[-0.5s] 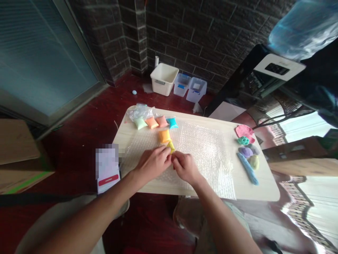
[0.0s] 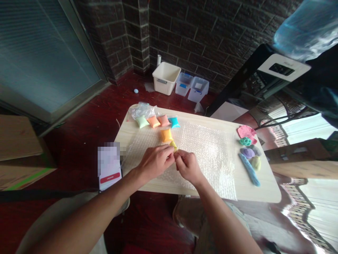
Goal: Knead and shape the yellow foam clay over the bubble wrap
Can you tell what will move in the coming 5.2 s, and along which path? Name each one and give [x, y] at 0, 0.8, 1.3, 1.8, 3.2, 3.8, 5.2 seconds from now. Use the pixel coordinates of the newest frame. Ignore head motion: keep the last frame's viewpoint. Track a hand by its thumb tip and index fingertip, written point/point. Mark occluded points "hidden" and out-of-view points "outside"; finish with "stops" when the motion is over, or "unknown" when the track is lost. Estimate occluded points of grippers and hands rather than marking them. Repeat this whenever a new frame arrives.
yellow foam clay packet: [173, 145] [171, 151] [172, 156] [171, 157] [171, 158] [168, 153] [167, 151]
left hand: [170, 154]/[169, 159] [168, 155]/[167, 160] [175, 167]/[180, 145] [175, 163]/[176, 154] [181, 164]/[177, 164] [179, 161]/[173, 153] [167, 154]/[171, 147]
right hand: [176, 155]/[178, 165] [176, 157]/[179, 163] [180, 155]/[183, 166] [179, 156]/[182, 165] [180, 152]/[175, 154] [183, 156]/[177, 154] [178, 157]/[169, 149]

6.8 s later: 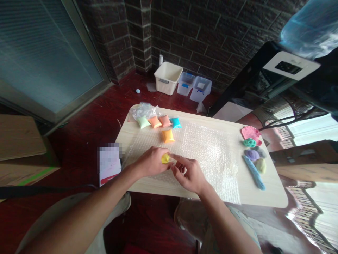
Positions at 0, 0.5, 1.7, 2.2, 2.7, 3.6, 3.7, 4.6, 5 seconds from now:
yellow foam clay packet: [165, 158] [164, 161] [170, 154] [171, 154] [171, 154] [168, 153] stops
left hand: [170, 163]/[166, 162] [170, 166]/[167, 169] [177, 156]/[175, 157] [175, 156]/[175, 154] [175, 154]/[177, 154] [178, 151]/[176, 152] [178, 152]/[176, 153] [179, 155]/[174, 151] [179, 153]/[175, 150]
right hand: [173, 168]/[168, 157] [171, 178]/[163, 162] [179, 154]/[179, 157] [179, 153]/[180, 157] [181, 154]/[185, 161] [183, 154]/[177, 152] [184, 154]/[177, 153] [187, 155]/[177, 153] [183, 157]/[175, 153]

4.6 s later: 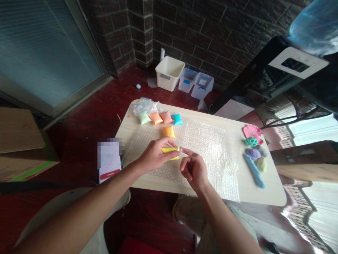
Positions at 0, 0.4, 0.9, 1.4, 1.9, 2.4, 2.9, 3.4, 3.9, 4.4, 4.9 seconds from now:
right hand: [188, 153]/[178, 150] [184, 154]/[177, 150] [185, 155]/[178, 154] [184, 152]/[181, 152] [183, 153]/[184, 157] [182, 154]/[180, 156] [179, 154]/[178, 160] [186, 154]/[175, 152] [180, 163]/[175, 151] [175, 164]/[174, 148] [182, 157]/[177, 150]

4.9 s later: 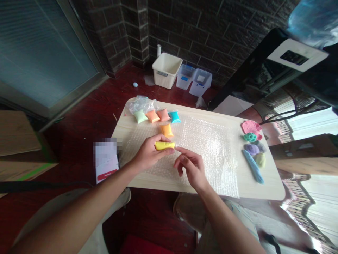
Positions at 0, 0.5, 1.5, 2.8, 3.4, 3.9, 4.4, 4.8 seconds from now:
yellow foam clay packet: [165, 145] [167, 148] [165, 151] [165, 153] [169, 149] [167, 149] [164, 150] [162, 153]
left hand: [176, 150]/[170, 145] [179, 153]/[174, 150] [176, 149]/[174, 150] [172, 143]/[167, 148] [177, 153]/[174, 150] [176, 149]/[174, 148] [170, 144]/[167, 154] [169, 147]/[164, 156]
right hand: [179, 156]/[174, 148] [183, 155]/[176, 147] [176, 153]/[176, 156] [177, 155]/[171, 149] [176, 155]/[178, 150] [174, 156]/[176, 157] [173, 158]/[171, 156] [173, 164]/[166, 155]

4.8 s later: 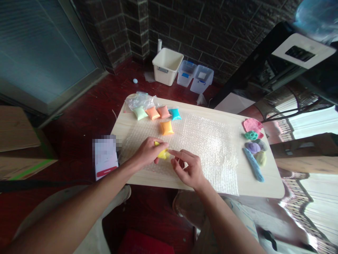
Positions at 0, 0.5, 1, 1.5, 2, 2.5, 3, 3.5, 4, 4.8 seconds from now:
yellow foam clay packet: [162, 150] [164, 147] [167, 149] [166, 150] [166, 145] [167, 147] [167, 147] [170, 150] [165, 146] [165, 148]
left hand: [169, 144]/[165, 154] [169, 139]/[169, 146] [172, 141]/[170, 149] [171, 142]/[170, 150] [175, 146]/[174, 145] [175, 148]/[173, 146] [174, 146]/[175, 146] [176, 150]/[179, 147] [172, 144]/[174, 145] [165, 136]/[167, 144]
right hand: [173, 161]/[167, 153] [173, 158]/[170, 147] [182, 154]/[173, 146] [177, 153]/[171, 146] [175, 151]/[177, 151] [177, 151]/[178, 154] [174, 152]/[176, 154] [178, 148]/[180, 152] [176, 153]/[174, 151] [173, 159]/[173, 145]

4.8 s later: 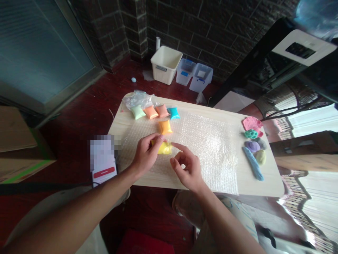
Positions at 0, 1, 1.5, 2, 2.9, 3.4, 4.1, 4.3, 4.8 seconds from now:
right hand: [171, 159]/[171, 145] [170, 160]/[169, 151] [170, 155]/[169, 153] [180, 147]/[179, 156] [166, 156]/[169, 158] [176, 147]/[175, 152] [177, 150]/[180, 152] [177, 149]/[180, 154] [174, 153]/[175, 154]

